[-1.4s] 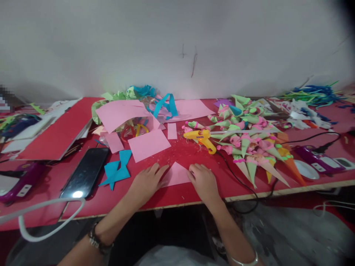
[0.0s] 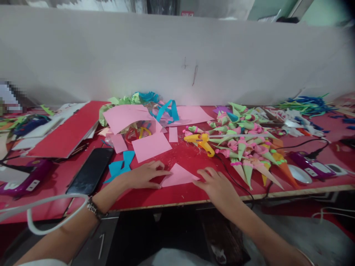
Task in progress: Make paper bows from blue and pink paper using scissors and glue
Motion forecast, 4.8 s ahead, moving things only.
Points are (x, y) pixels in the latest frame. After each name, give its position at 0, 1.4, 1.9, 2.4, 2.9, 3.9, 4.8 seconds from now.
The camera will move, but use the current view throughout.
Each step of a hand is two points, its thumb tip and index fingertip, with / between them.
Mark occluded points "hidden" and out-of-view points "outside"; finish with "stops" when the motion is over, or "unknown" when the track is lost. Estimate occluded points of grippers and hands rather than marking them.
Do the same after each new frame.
pink folded paper triangle: (179, 176) (171, 179) (174, 188) (163, 176) (164, 169) (163, 175) (165, 175)
left hand: (161, 186)/(173, 173) (165, 179)/(165, 172) (166, 194)/(168, 191) (155, 177)/(151, 173) (161, 177)/(162, 185) (164, 183)/(164, 188) (162, 182)/(165, 180)
right hand: (203, 183)/(194, 182) (184, 181)/(178, 173) (187, 188)/(172, 182) (176, 180)/(180, 184) (175, 177)/(178, 165) (169, 182)/(169, 181) (165, 184)/(163, 184)

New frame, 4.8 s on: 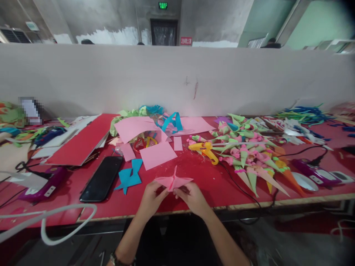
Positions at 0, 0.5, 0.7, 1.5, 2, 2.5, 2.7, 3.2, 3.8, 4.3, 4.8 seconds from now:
pink folded paper triangle: (174, 182) (174, 184) (172, 185) (172, 186) (171, 191) (172, 186) (172, 185) (167, 187) (166, 184) (166, 180) (171, 187)
left hand: (170, 188)/(173, 187) (175, 196)/(176, 187) (173, 187)/(174, 186) (174, 188)/(178, 187) (173, 189)/(176, 191) (171, 190)/(164, 204) (171, 190)/(166, 205) (162, 180)/(162, 195) (160, 178)/(162, 190) (166, 181)/(166, 190) (171, 188)/(165, 201)
right hand: (174, 190)/(172, 190) (173, 190)/(169, 189) (172, 190)/(167, 187) (178, 182)/(179, 181) (174, 187)/(175, 191) (173, 187)/(178, 193) (174, 183)/(179, 192) (169, 194)/(171, 197) (171, 192)/(172, 192) (176, 182)/(178, 194) (173, 185)/(178, 196)

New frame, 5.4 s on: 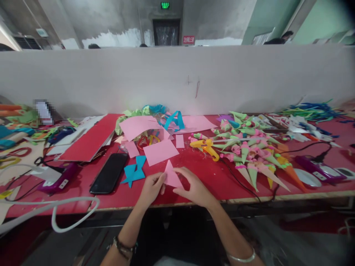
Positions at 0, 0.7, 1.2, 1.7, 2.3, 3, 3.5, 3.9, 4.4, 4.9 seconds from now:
left hand: (166, 173)/(163, 187) (170, 176)/(168, 189) (174, 181)/(170, 194) (173, 182)/(170, 193) (171, 178)/(167, 186) (173, 179)/(168, 191) (170, 180)/(164, 191) (170, 178)/(167, 190) (166, 175)/(162, 187) (170, 179)/(169, 192)
right hand: (175, 190)/(172, 169) (176, 180)/(173, 181) (178, 178)/(179, 173) (174, 177)/(177, 183) (174, 176)/(176, 183) (173, 177)/(174, 186) (176, 175)/(180, 185) (177, 175)/(181, 183) (180, 187)/(166, 178) (174, 185)/(171, 186)

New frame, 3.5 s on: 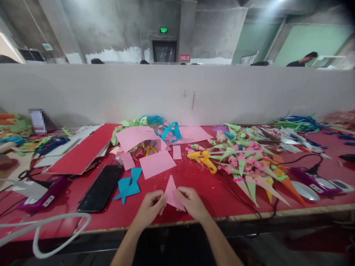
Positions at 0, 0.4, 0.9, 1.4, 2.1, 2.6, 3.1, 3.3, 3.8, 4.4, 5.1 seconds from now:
left hand: (167, 195)/(161, 208) (167, 194)/(163, 206) (163, 190)/(159, 203) (167, 194)/(165, 210) (173, 200)/(175, 211) (175, 207)/(176, 217) (172, 200)/(175, 210) (172, 199)/(174, 209) (168, 198)/(162, 215) (153, 169)/(154, 158) (147, 159)/(148, 155)
right hand: (174, 190)/(178, 201) (175, 190)/(179, 198) (178, 203)/(163, 193) (171, 202)/(168, 202) (174, 196)/(173, 187) (172, 193)/(176, 204) (171, 195)/(175, 200) (173, 197)/(175, 203) (173, 191)/(176, 202) (175, 187)/(178, 198) (173, 188)/(177, 197)

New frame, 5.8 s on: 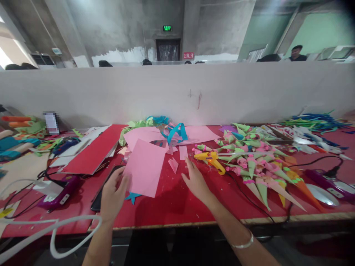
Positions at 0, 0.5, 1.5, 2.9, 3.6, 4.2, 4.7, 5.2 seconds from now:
pink rectangular paper sheet: (144, 168) (192, 194) (191, 186) (189, 183) (190, 185) (192, 185) stops
left hand: (129, 174)/(128, 169) (176, 198)/(182, 194) (185, 197)/(188, 182) (186, 206)/(184, 178) (182, 210)/(187, 182) unknown
right hand: (183, 172)/(183, 156) (205, 195)/(189, 195) (194, 185)/(198, 191) (192, 181)/(194, 185) (193, 181)/(194, 184) (202, 202)/(191, 200) (223, 190)/(211, 184) (206, 191)/(199, 184)

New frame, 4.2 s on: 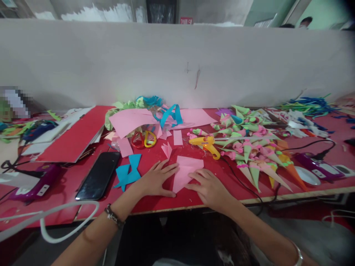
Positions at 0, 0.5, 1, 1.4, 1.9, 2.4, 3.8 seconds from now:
pink rectangular paper sheet: (186, 171) (187, 171) (185, 172) (182, 171) (181, 183) (181, 178) (181, 176)
right hand: (196, 187)/(184, 186) (217, 175)/(205, 169) (200, 177)/(193, 169) (194, 178)/(192, 171) (196, 188)/(183, 184) (186, 192)/(184, 192) (185, 185)/(191, 187)

